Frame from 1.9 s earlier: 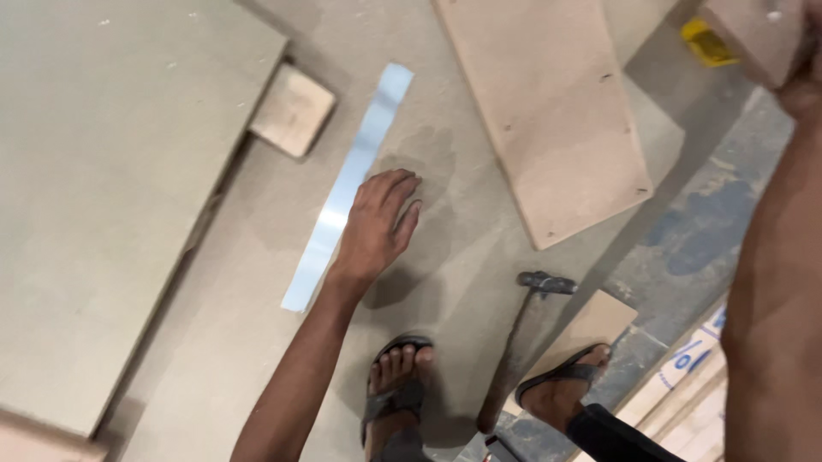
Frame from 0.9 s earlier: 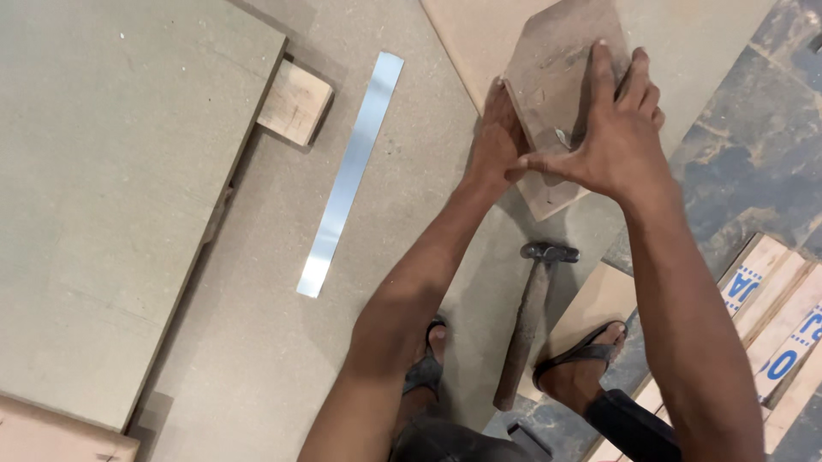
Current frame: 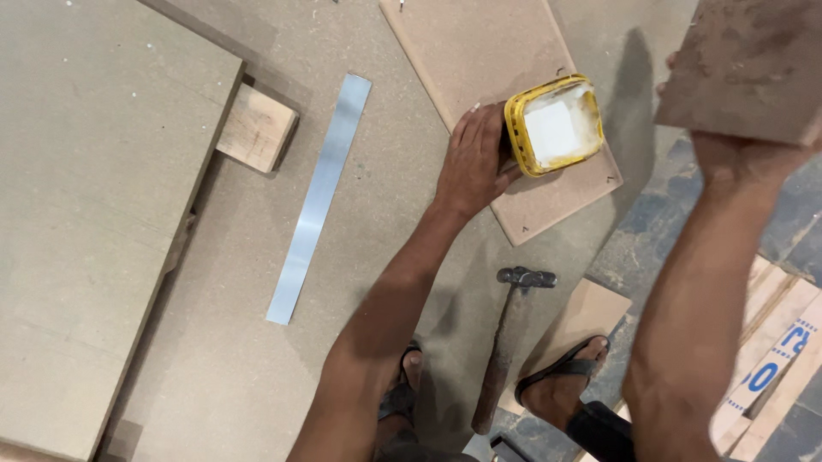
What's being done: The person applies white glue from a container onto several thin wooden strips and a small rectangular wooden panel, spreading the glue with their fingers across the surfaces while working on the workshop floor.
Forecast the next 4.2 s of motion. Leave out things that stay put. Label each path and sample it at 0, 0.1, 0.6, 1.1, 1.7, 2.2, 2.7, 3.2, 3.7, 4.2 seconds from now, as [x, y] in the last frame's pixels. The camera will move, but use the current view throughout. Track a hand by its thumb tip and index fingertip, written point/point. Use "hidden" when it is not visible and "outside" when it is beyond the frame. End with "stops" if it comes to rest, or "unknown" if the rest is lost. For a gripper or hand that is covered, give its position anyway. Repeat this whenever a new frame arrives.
small brown wooden panel: [748, 67] [706, 58] [656, 68] stops
left hand: [522, 174]/[503, 106] [522, 175]/[500, 106] [526, 193]/[508, 121] [326, 227]/[311, 207] [322, 236]/[315, 209] [336, 240]/[339, 210] [338, 239]/[341, 209] [338, 238]/[340, 208] [338, 235]/[339, 205] [324, 293]/[319, 263]
right hand: [799, 108]/[759, 31] [718, 70]/[729, 16] [534, 181]/[566, 131] [545, 177]/[585, 142] [559, 224]/[562, 193] [384, 122]/[372, 88] [386, 117]/[371, 83] [384, 138]/[368, 105] [369, 170]/[353, 137] [366, 184]/[347, 149]

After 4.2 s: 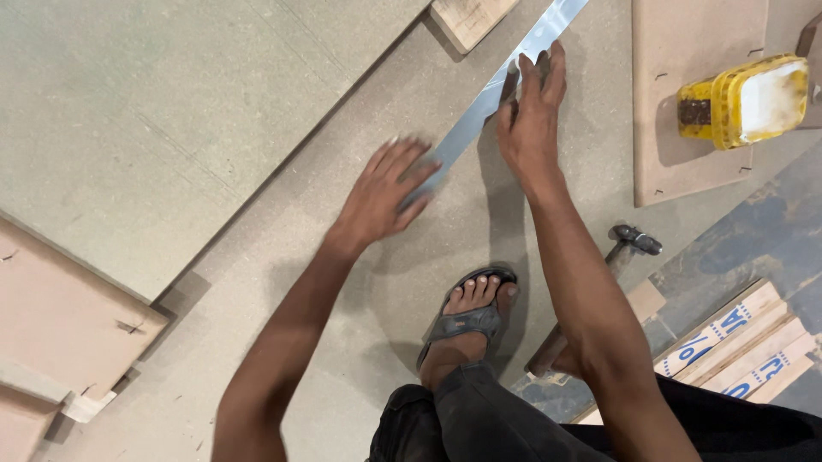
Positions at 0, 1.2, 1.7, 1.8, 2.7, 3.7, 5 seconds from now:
thin silvery-blue strip: [489, 98] [484, 96] [482, 93] [478, 96] [483, 95] [510, 76] [513, 69]
left hand: [431, 194]/[440, 162] [431, 213]/[438, 172] [431, 210]/[438, 167] [432, 211]/[439, 168] [431, 212]/[437, 163] [445, 189]/[424, 134] [442, 138]/[460, 142]
right hand: [514, 101]/[522, 57] [503, 112]/[509, 58] [482, 125]/[491, 74] [478, 131]/[489, 80] [455, 173]/[460, 123] [668, 150]/[722, 118] [496, 137]/[497, 96]

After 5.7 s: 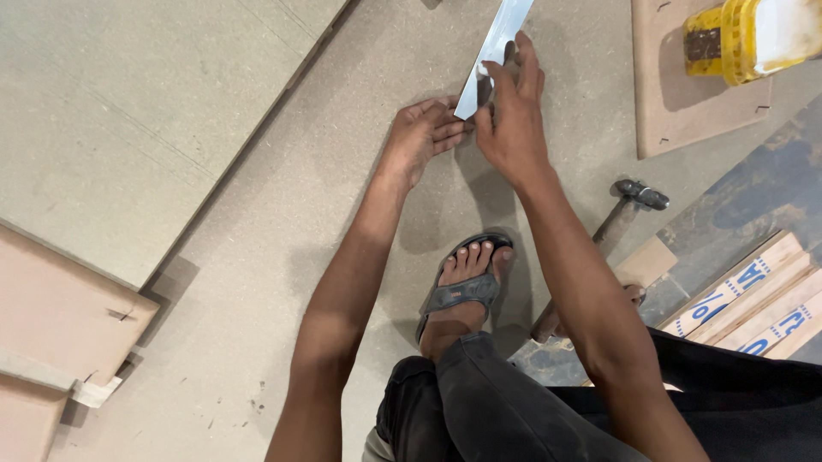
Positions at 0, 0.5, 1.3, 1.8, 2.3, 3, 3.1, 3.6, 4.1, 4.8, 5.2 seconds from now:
thin silvery-blue strip: [507, 22] [503, 26] [504, 34] outside outside outside [507, 0] [494, 8] [492, 3] [488, 13] [485, 23]
left hand: [443, 101]/[462, 103] [441, 98]/[461, 102] [437, 104]/[458, 106] [441, 95]/[452, 95] [447, 95]/[456, 95] [438, 119]/[444, 111] [429, 127]/[433, 119] [411, 134]/[416, 125] [411, 133]/[418, 124] [415, 135]/[420, 126] [415, 140]/[422, 131]
right hand: [490, 106]/[487, 65] [481, 133]/[472, 88] [519, 142]/[514, 97] [691, 79]/[751, 38] [720, 124]/[765, 76] outside outside outside outside outside outside

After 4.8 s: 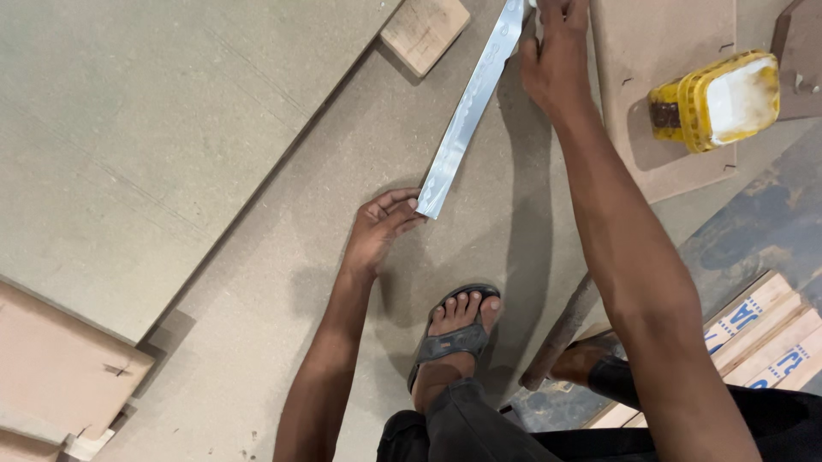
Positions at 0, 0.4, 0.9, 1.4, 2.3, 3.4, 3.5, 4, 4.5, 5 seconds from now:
thin silvery-blue strip: [477, 96] [475, 105] [470, 109] [465, 110] [480, 87] [478, 92] [481, 91] [475, 97] [472, 101] [468, 107]
left hand: [415, 203]/[420, 193] [416, 208]/[422, 198] [414, 208]/[420, 197] [413, 206]/[419, 197] [425, 191]/[431, 182] [427, 182]/[436, 176] [429, 181]/[438, 175] stops
right hand: [536, 41]/outside [517, 75]/[517, 26] [496, 118]/[497, 66] [476, 149]/[482, 98] [661, 138]/[706, 104] [606, 188]/[623, 146] [540, 188]/[545, 141] [478, 147]/[482, 100] [472, 164]/[477, 116] [462, 186]/[467, 138]

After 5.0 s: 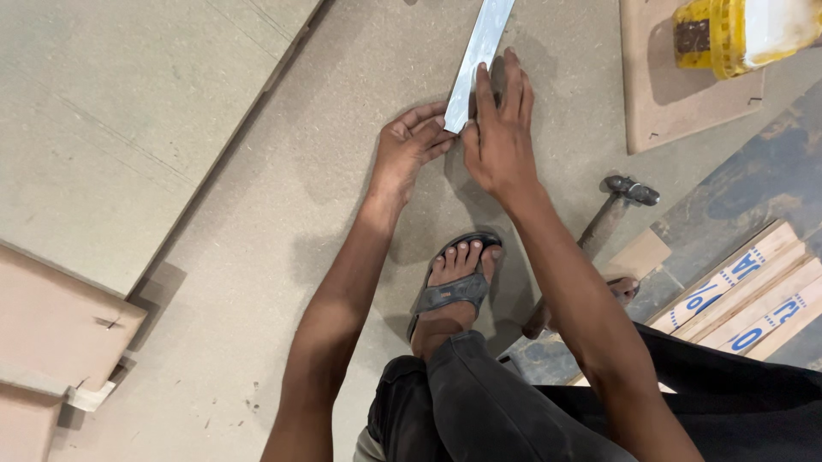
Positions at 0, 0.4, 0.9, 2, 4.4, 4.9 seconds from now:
thin silvery-blue strip: [487, 31] [486, 36] [483, 39] [485, 36] [466, 76] [463, 67]
left hand: [444, 121]/[446, 108] [442, 120]/[446, 108] [441, 119]/[444, 106] [436, 127]/[440, 112] [408, 198]/[411, 176] [413, 205]/[417, 180]
right hand: [475, 125]/[484, 69] [466, 151]/[473, 94] [459, 181]/[465, 128] [530, 113]/[520, 55] unknown

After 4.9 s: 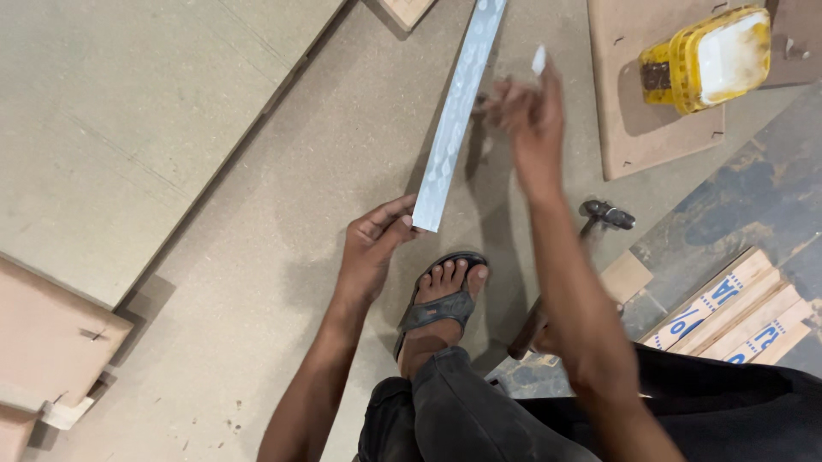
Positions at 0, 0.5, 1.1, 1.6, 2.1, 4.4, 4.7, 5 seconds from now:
thin silvery-blue strip: [460, 96] [492, 94] [495, 89] [498, 82] outside outside stops
thin silvery-blue strip: hidden hidden hidden hidden hidden hidden [543, 32] [511, 65]
left hand: [411, 221]/[415, 198] [451, 224]/[456, 200] [454, 224]/[459, 201] [449, 229]/[455, 200] [413, 177]/[416, 141] outside [494, 109]/[519, 134] [485, 145]/[491, 156]
right hand: [514, 89]/[545, 46] [508, 144]/[481, 124] [508, 146]/[484, 125] [551, 142]/[515, 118] [574, 120]/[539, 97] unknown

